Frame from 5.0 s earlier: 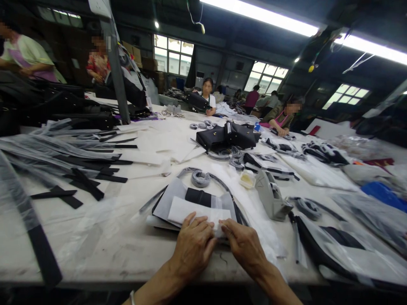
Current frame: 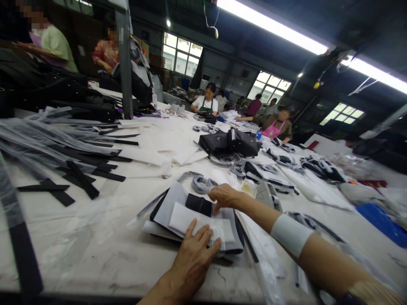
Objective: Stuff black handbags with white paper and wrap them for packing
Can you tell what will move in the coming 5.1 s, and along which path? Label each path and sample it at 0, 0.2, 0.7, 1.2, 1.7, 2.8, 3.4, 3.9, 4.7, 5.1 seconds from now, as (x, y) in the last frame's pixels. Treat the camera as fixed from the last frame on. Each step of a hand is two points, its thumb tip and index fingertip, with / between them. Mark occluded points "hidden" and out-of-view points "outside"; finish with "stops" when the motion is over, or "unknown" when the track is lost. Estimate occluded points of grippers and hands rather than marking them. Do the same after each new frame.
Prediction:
black handbag wrapped in white sheets: (197, 219) (197, 219) (197, 219) (194, 221) (197, 230) (198, 225) (199, 223) (193, 214) (190, 202) (188, 194)
translucent wrapping strip: hidden hidden hidden hidden hidden hidden hidden (260, 231) (217, 241) (204, 251)
left hand: (216, 253)/(221, 241) (216, 253)/(222, 241) (215, 252)/(221, 238) (173, 226)/(181, 218) (164, 241)/(176, 235) (168, 243)/(182, 231) (167, 246)/(185, 235) (161, 238)/(168, 219) (157, 225)/(161, 208) (154, 220)/(157, 202)
right hand: (217, 214)/(215, 203) (218, 211)/(219, 204) (211, 228)/(206, 215) (198, 242)/(197, 219) (193, 249)/(181, 231) (181, 246)/(184, 221) (186, 240)/(182, 229) (260, 216)/(259, 217) (217, 231)/(214, 234) (211, 227)/(212, 227)

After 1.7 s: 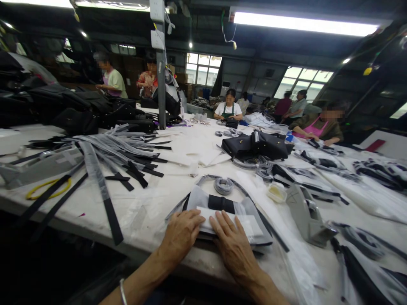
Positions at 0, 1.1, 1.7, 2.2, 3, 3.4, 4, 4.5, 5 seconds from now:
black handbag wrapped in white sheets: (223, 219) (223, 214) (225, 212) (219, 204) (217, 192) (213, 185) (213, 180) (222, 211) (217, 210)
translucent wrapping strip: hidden hidden hidden (289, 230) (243, 233) (230, 240) (207, 229) (199, 253) (226, 193)
left hand: (196, 222)/(205, 219) (199, 223)/(210, 216) (199, 225)/(212, 219) (193, 219)/(199, 204) (191, 207)/(193, 194) (188, 203)/(190, 190) (188, 201)/(189, 188) (202, 225)/(212, 218) (199, 230)/(211, 223)
right hand: (220, 235)/(209, 218) (209, 231)/(211, 209) (214, 224)/(210, 215) (288, 216)/(288, 218) (242, 223)/(239, 227) (235, 220)/(237, 221) (205, 217)/(204, 198) (205, 281)/(201, 274) (231, 195)/(229, 195)

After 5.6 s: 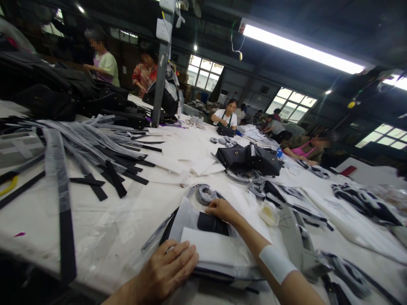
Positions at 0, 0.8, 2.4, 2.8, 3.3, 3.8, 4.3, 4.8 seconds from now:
black handbag wrapped in white sheets: (213, 242) (213, 242) (213, 242) (213, 242) (219, 238) (223, 238) (224, 236) (216, 238)
translucent wrapping strip: (205, 208) hidden (196, 199) (196, 213) (204, 220) (204, 220) (188, 303) (203, 217)
left hand: (185, 272)/(200, 259) (190, 269)/(203, 256) (193, 264)/(203, 251) (193, 261)/(203, 248) (191, 253)/(203, 242) (186, 247)/(203, 232) (191, 252)/(204, 239) (194, 262)/(202, 252)

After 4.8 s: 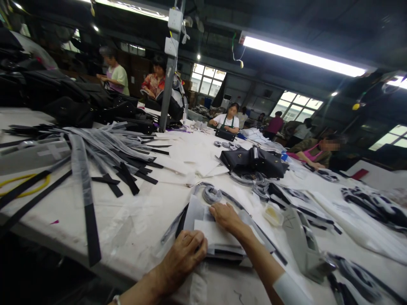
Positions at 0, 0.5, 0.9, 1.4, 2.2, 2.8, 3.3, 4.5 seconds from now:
translucent wrapping strip: (209, 213) (201, 213) (208, 216) (199, 279) (202, 248) (203, 227) (208, 223) (210, 231)
left hand: (201, 251)/(208, 244) (202, 251)/(210, 241) (203, 251)/(211, 242) (202, 252)/(211, 246) (199, 255)/(209, 251) (200, 239)/(203, 228) (212, 254)/(214, 244) (196, 252)/(212, 244)
right hand: (211, 207)/(210, 210) (200, 206)/(200, 214) (213, 205)/(208, 203) (207, 303)/(191, 294) (208, 262)/(198, 261) (207, 233)/(208, 239) (210, 231)/(210, 233) (321, 241)/(323, 247)

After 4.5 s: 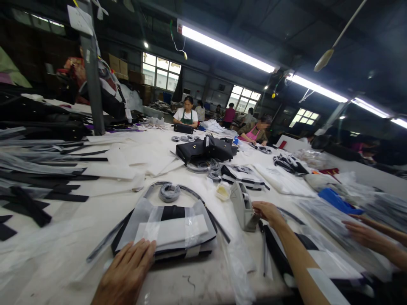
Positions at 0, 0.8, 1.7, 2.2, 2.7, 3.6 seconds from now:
left hand: (133, 264)/(155, 246) (140, 261)/(154, 245) (149, 260)/(156, 244) (153, 256)/(156, 248) (159, 220)/(161, 210) (149, 236)/(151, 211)
right hand: (252, 202)/(253, 207) (240, 219)/(245, 222) (149, 236)/(149, 235) (152, 229)/(152, 230) (162, 243)/(162, 223) (182, 210)/(183, 214)

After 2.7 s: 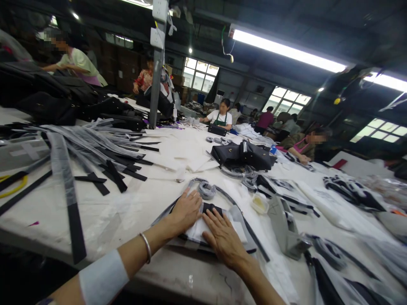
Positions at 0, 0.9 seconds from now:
left hand: (200, 212)/(201, 204) (192, 223)/(193, 201)
right hand: (204, 234)/(203, 216) (221, 210)/(220, 213)

